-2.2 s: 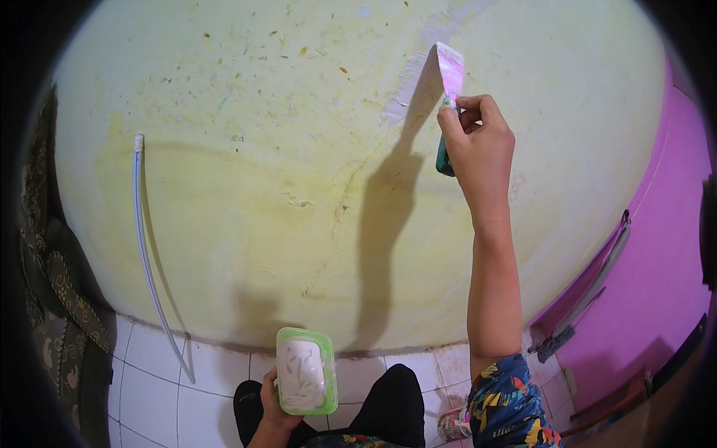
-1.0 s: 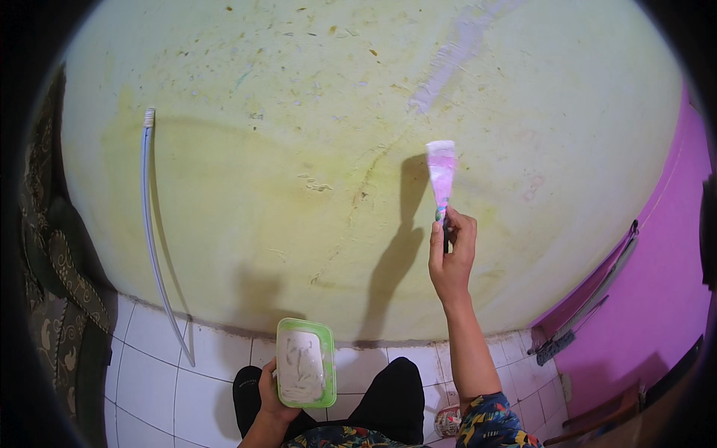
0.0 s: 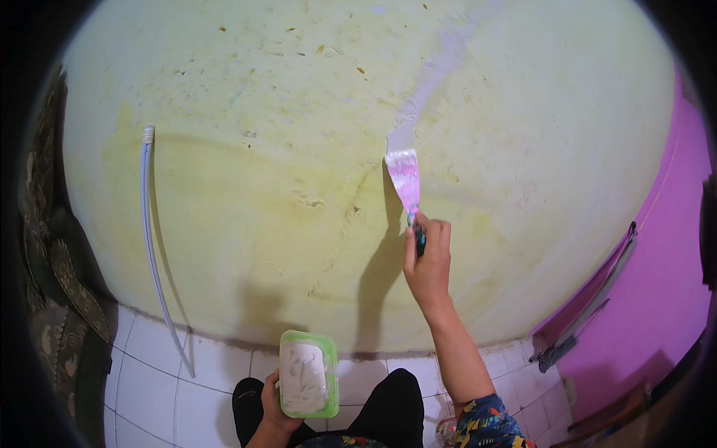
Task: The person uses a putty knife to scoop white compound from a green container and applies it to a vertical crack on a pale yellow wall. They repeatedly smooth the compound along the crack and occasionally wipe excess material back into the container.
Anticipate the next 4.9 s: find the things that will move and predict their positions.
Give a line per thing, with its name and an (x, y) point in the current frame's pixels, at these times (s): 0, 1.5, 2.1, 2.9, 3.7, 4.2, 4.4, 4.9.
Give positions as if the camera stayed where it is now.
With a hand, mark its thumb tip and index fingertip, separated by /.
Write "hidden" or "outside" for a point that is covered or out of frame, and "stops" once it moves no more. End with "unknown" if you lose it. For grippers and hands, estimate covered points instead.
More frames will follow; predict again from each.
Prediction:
putty knife with green handle: (410, 204) (381, 223) (404, 220) (382, 205) (369, 347) (339, 371) stops
green container of white compound: (308, 374) (312, 377) (310, 377) (309, 378) (293, 352) (307, 357) (312, 360) (315, 361)
left hand: (276, 371)/(302, 361) (279, 375)/(306, 366) (278, 373)/(304, 363) (281, 374)/(307, 363) (260, 354)/(285, 338) (266, 353)/(294, 345) (274, 354)/(301, 348) (279, 356)/(305, 351)
right hand: (409, 229)/(418, 211) (380, 240)/(391, 232) (407, 245)/(415, 227) (382, 240)/(393, 223) (392, 363)/(388, 347) (360, 372)/(357, 364) (362, 368)/(357, 365) (363, 365)/(356, 363)

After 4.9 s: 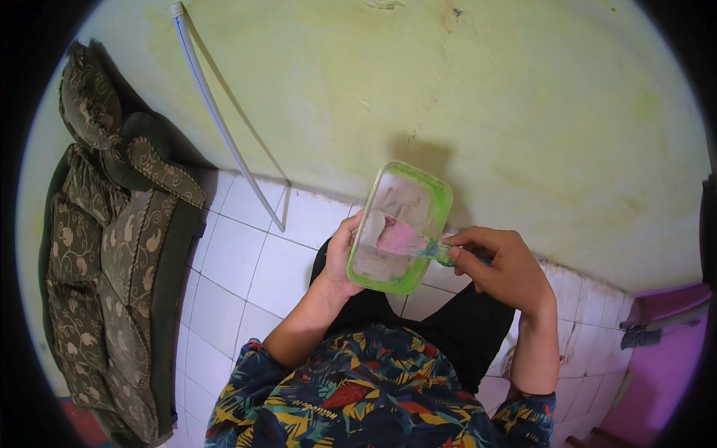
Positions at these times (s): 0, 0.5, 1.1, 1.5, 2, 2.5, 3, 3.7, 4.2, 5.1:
putty knife with green handle: (420, 245) (444, 239) (558, 95) (539, 36) (549, 42) (520, 32) (516, 25) (516, 53) (517, 27) (487, 31)
green container of white compound: (400, 228) (392, 228) (395, 239) (393, 242) (389, 246) stops
left hand: (357, 214)/(391, 213) (352, 213)/(389, 206) (360, 227)/(395, 219) (358, 231)/(393, 224) (356, 234)/(392, 228) (354, 234)/(389, 228) (354, 236)/(389, 230) stops
right hand: (452, 252)/(446, 245) (475, 247)/(464, 246) (573, 135)/(564, 115) (559, 75)/(564, 48) (558, 81)/(567, 58) (531, 73)/(541, 53) (522, 72)/(533, 53) (517, 87)/(527, 69) (509, 69)/(524, 57) (476, 74)/(493, 61)

